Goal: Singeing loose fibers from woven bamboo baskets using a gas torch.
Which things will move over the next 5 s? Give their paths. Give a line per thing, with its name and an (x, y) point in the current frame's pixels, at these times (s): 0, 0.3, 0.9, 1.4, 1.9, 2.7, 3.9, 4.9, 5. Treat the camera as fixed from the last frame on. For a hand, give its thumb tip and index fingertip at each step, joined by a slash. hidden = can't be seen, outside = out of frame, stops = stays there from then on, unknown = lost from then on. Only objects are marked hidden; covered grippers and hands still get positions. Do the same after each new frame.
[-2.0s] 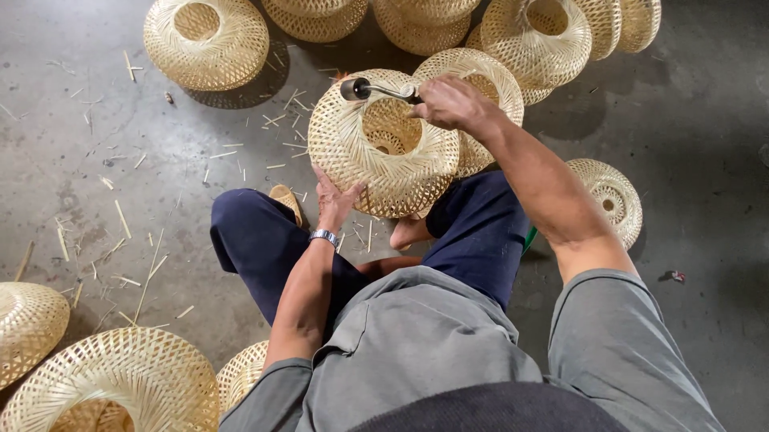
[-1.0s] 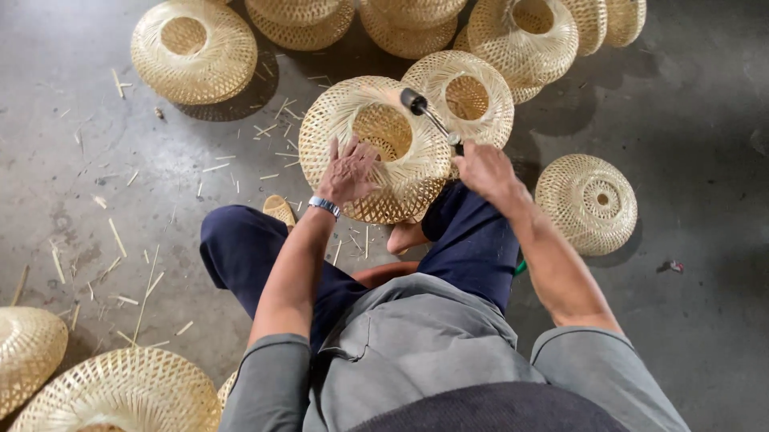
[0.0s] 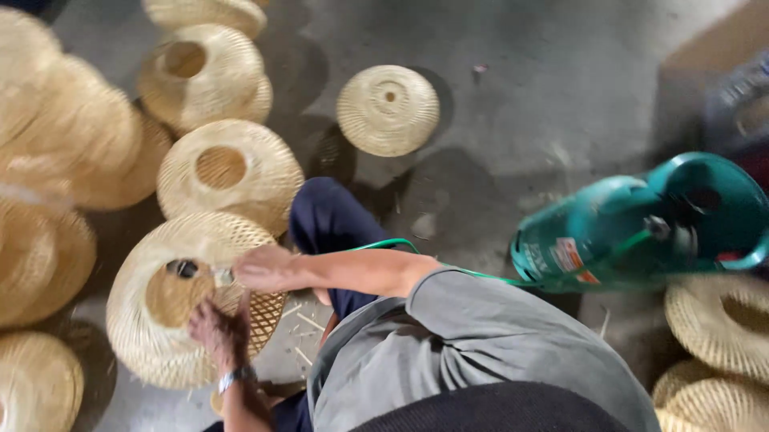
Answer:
gas torch with green hose: (210, 272) (228, 281) (197, 283) (202, 270) (201, 280) (193, 267) (202, 269) (192, 267) (193, 279)
left hand: (252, 298)/(212, 299) (263, 308)/(224, 306) (239, 304)/(205, 306) (255, 307)/(202, 301) (258, 312)/(208, 302) (254, 291)/(197, 291) (262, 321)/(209, 304) (246, 312)/(198, 304) (243, 304)/(198, 301)
right hand: (259, 282)/(248, 276) (262, 290)/(248, 278) (241, 278)/(234, 269) (239, 261)/(235, 257) (237, 267)/(233, 261) (235, 257)/(236, 251) (237, 259)/(235, 256) (230, 257)/(230, 252) (230, 260)/(231, 255)

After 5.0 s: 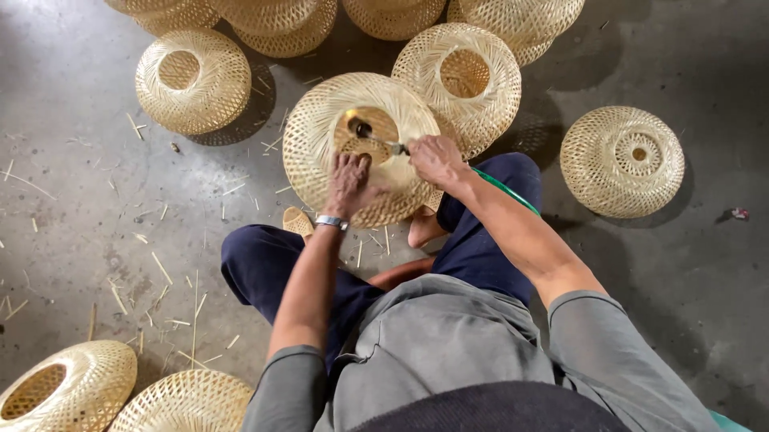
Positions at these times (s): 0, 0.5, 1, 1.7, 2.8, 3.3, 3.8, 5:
round woven bamboo basket: (362, 149) (349, 143) (299, 83) (277, 33) (280, 24) (310, 20) (292, 30) (274, 112)
gas torch with green hose: (383, 142) (395, 127) (390, 75) (395, 79) (402, 66) (380, 55) (370, 40) (453, 105)
left hand: (391, 192)/(368, 157) (397, 184)/(375, 151) (362, 157)/(358, 140) (329, 132)/(346, 102) (322, 133)/(344, 104) (331, 145)/(341, 124) (325, 141)/(337, 119) (228, 105)/(245, 108)
right hand: (417, 154)/(420, 152) (426, 148)/(427, 146) (418, 83)/(420, 92) (439, 88)/(461, 87) (449, 68)/(456, 74) (426, 93)/(449, 87) (423, 78)/(430, 52) (508, 157)/(503, 156)

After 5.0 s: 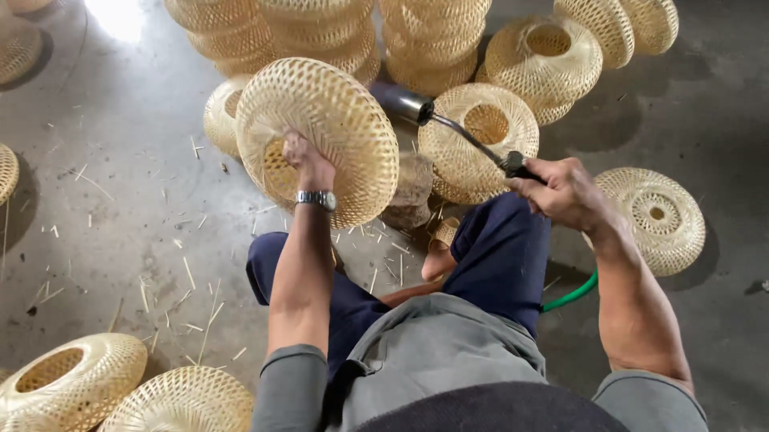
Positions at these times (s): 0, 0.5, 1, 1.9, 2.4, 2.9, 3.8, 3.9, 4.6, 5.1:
round woven bamboo basket: (317, 142) (298, 126) (273, 80) (263, 75) (269, 101) (286, 117) (284, 114) (280, 105) (275, 90) (291, 100)
gas torch with green hose: (469, 138) (440, 157) (429, 149) (400, 47) (397, 72) (402, 100) (415, 111) (418, 93) (424, 98) (428, 86)
left hand: (281, 131)/(294, 136) (262, 136)/(276, 127) (224, 112)/(247, 101) (199, 104)/(231, 95) (209, 125)/(236, 104) (225, 127)/(253, 110) (242, 127)/(258, 115) (231, 126)/(252, 111) (206, 115)/(244, 93) (210, 116)/(263, 99)
right hand: (515, 186)/(512, 186) (483, 201)/(483, 193) (478, 185)/(486, 176) (466, 95)/(487, 75) (461, 100)/(483, 83) (467, 109)/(493, 91) (470, 122)/(496, 107) (469, 121)/(501, 111) (479, 124)/(497, 117) (481, 121)/(504, 114)

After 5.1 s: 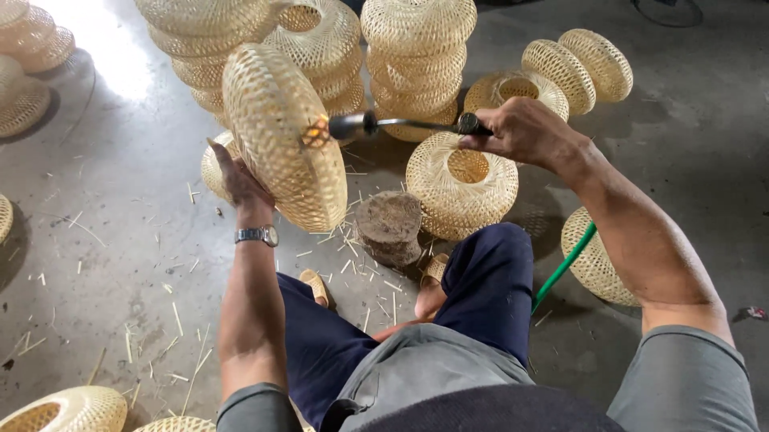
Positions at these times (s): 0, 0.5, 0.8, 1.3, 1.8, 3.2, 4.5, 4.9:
gas torch with green hose: (415, 124) (409, 142) (411, 140) (407, 132) (412, 124) (410, 135) (405, 134) (410, 85)
left hand: (206, 151)/(258, 136) (209, 153)/(261, 140) (209, 163)/(253, 153) (215, 152)/(256, 140) (216, 160)/(264, 141) (215, 156)/(259, 139) (228, 153)/(244, 132) (233, 163)/(249, 146)
right hand: (464, 154)/(485, 148) (463, 158)/(486, 151) (464, 159)/(491, 153) (462, 159)/(487, 151) (465, 162)/(481, 157) (462, 167)/(475, 159) (466, 149)/(482, 142) (471, 116)/(475, 103)

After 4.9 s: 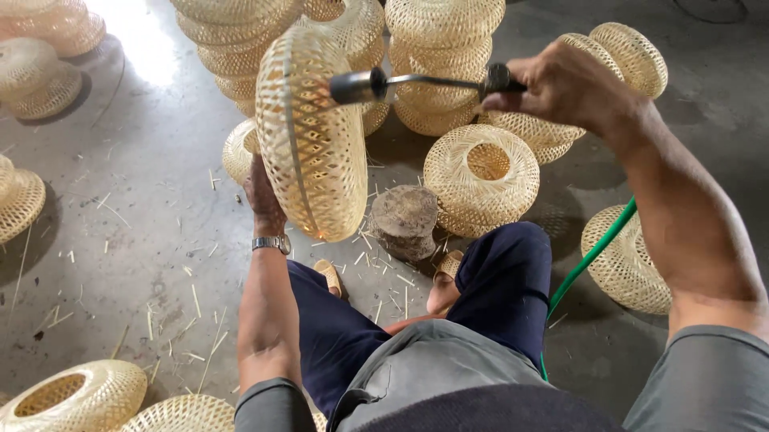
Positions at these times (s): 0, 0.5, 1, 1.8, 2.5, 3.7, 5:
round woven bamboo basket: (311, 133) (327, 153) (313, 158) (300, 160) (273, 150) (280, 130) (313, 154)
gas torch with green hose: (433, 79) (464, 39) (464, 31) (449, 47) (467, 111) (450, 126) (448, 35)
left hand: (255, 154)/(271, 137) (260, 182)/(285, 166) (259, 191)/(282, 171) (239, 222)/(260, 199) (257, 188)/(273, 169) (243, 165)/(260, 148) (241, 184)/(265, 171)
right hand: (494, 113)/(499, 100) (524, 70)/(550, 56) (520, 59)/(549, 36) (505, 65)/(542, 49) (522, 125)/(557, 111) (499, 147)/(509, 139) (497, 64)/(524, 44)

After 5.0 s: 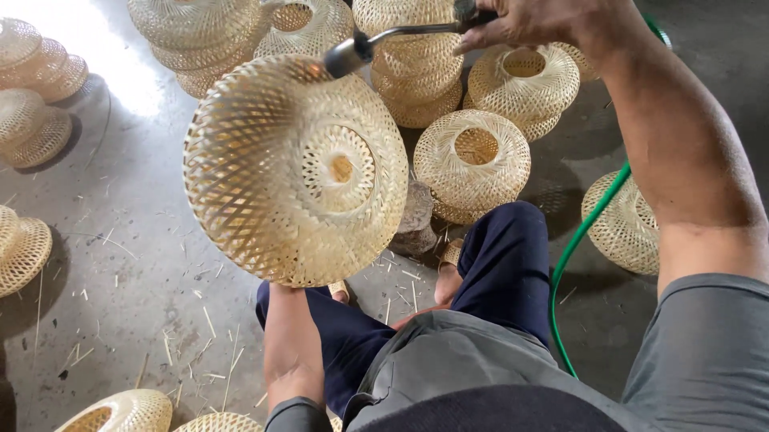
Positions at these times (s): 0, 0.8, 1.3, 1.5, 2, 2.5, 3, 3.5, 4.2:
round woven bamboo basket: (296, 170) (305, 176) (292, 173) (284, 179) (233, 166) (257, 163) (262, 155) (293, 172) (306, 182)
gas torch with green hose: (411, 30) (374, 74) (378, 115) (390, 110) (423, 172) (406, 151) (390, 182) (399, 115) (424, 102)
left hand: (226, 212)/(249, 195) (263, 227)/(281, 214) (255, 230)/(276, 212) (250, 232)/(270, 211) (238, 238)/(255, 212) (222, 221)/(234, 193) (240, 197)/(226, 184) (236, 186)/(250, 172) (260, 243)/(284, 209)
right hand: (466, 53)/(492, 27) (443, 86)/(462, 80) (440, 124)/(450, 114) (442, 126)/(460, 108) (471, 181)/(486, 178) (456, 174)/(471, 165) (453, 185)/(461, 181) (462, 129)/(471, 115) (475, 145)/(502, 145)

